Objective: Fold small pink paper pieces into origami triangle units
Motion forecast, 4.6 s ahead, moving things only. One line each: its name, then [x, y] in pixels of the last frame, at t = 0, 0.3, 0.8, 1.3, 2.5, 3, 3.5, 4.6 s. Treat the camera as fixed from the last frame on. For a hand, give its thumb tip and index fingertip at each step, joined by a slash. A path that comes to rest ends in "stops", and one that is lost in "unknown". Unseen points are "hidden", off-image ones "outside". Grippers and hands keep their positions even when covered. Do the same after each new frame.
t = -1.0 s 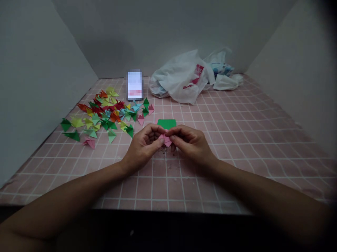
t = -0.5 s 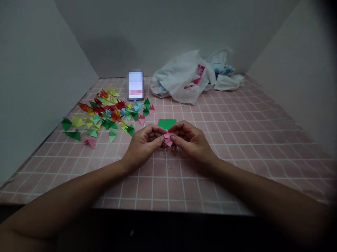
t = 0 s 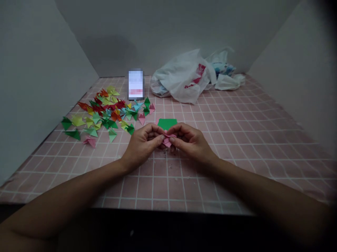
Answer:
left hand: [168, 138]/[164, 135] [168, 140]/[164, 137] [166, 140]/[164, 137] [167, 138]/[167, 136] [170, 138]/[167, 133] [169, 137]/[167, 133] [170, 136]/[164, 144] [171, 140]/[166, 143]
right hand: [167, 139]/[168, 136] [167, 140]/[168, 138] [170, 141]/[169, 140] [172, 139]/[170, 140] [171, 139]/[171, 133] [168, 136]/[175, 146] [167, 136]/[172, 144] [168, 135]/[175, 143]

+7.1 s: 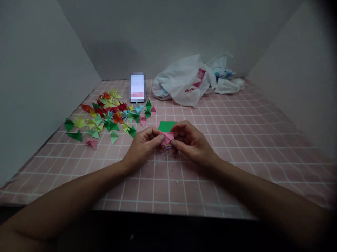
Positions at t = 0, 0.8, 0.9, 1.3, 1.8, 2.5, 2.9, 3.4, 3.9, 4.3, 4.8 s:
right hand: [169, 142]/[172, 133] [173, 141]/[169, 144] [173, 142]/[169, 144] [173, 141]/[168, 143] [172, 134]/[173, 139] [170, 136]/[172, 144] [169, 139]/[173, 144] [168, 139]/[172, 146] stops

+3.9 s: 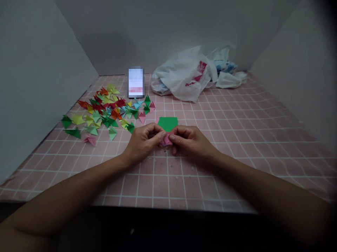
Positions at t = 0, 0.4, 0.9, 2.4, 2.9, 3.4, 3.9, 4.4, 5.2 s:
small pink origami paper: [167, 139] [166, 139] [168, 138] [168, 140] [167, 140] [167, 141] [166, 140] [167, 138] [167, 132]
left hand: [167, 134]/[164, 139] [167, 134]/[163, 139] [171, 134]/[164, 139] [172, 134]/[166, 137] [171, 135]/[166, 138] [170, 135]/[165, 138] [171, 136]/[164, 139] [164, 131]/[163, 137] [164, 132]/[165, 131]
right hand: [167, 136]/[172, 144] [166, 136]/[170, 145] [167, 135]/[172, 144] [167, 135]/[171, 144] [166, 135]/[170, 144] [165, 137]/[169, 146] [164, 139]/[171, 146] [165, 138]/[173, 143] [166, 137]/[173, 132]

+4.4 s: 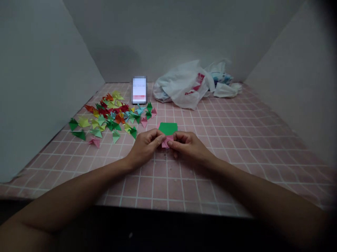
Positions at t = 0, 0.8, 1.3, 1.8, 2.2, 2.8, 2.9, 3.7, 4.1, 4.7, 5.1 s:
left hand: [165, 135]/[164, 140] [164, 136]/[165, 136] [164, 139]/[166, 141] [161, 138]/[165, 140] [162, 137]/[166, 140] [167, 139]/[164, 141] [167, 139]/[164, 141] [166, 139]/[162, 141] [167, 138]/[162, 140] [168, 137]/[162, 131] [170, 139]/[160, 133]
right hand: [166, 142]/[173, 147] [167, 141]/[173, 137] [174, 139]/[171, 139] [176, 138]/[171, 139] [172, 134]/[173, 145] [169, 137]/[173, 145] [169, 138]/[174, 144] [170, 137]/[173, 144] [166, 141]/[172, 147] [169, 138]/[172, 144] [168, 139]/[171, 145]

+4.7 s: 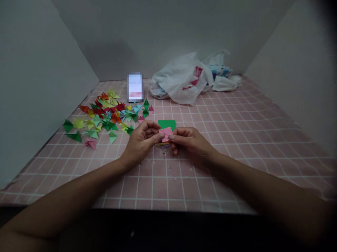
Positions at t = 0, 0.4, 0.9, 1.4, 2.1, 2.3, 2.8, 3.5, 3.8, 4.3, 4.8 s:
small pink origami paper: [166, 134] [165, 137] [162, 140] [164, 141] [164, 137] [165, 140] [166, 140] stops
left hand: [166, 135]/[159, 129] [167, 138]/[157, 131] [169, 139]/[161, 129] [166, 136]/[164, 135] [165, 136]/[164, 138] [168, 138]/[164, 138] [168, 139]/[163, 140] [165, 138]/[163, 136] [164, 140]/[163, 138] [164, 140]/[164, 136] [169, 140]/[165, 139]

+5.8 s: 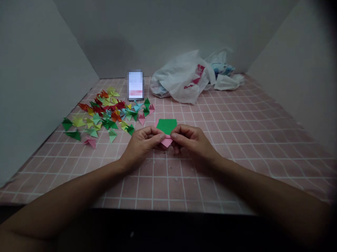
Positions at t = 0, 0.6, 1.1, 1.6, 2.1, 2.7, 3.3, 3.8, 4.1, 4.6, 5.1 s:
left hand: [167, 135]/[163, 137] [166, 133]/[161, 136] [169, 135]/[162, 137] [168, 135]/[162, 137] [170, 137]/[163, 140] [172, 136]/[165, 139] [168, 137]/[165, 138] [169, 138]/[166, 141] [171, 144]/[168, 148] [170, 137]/[166, 142] [170, 138]/[163, 142]

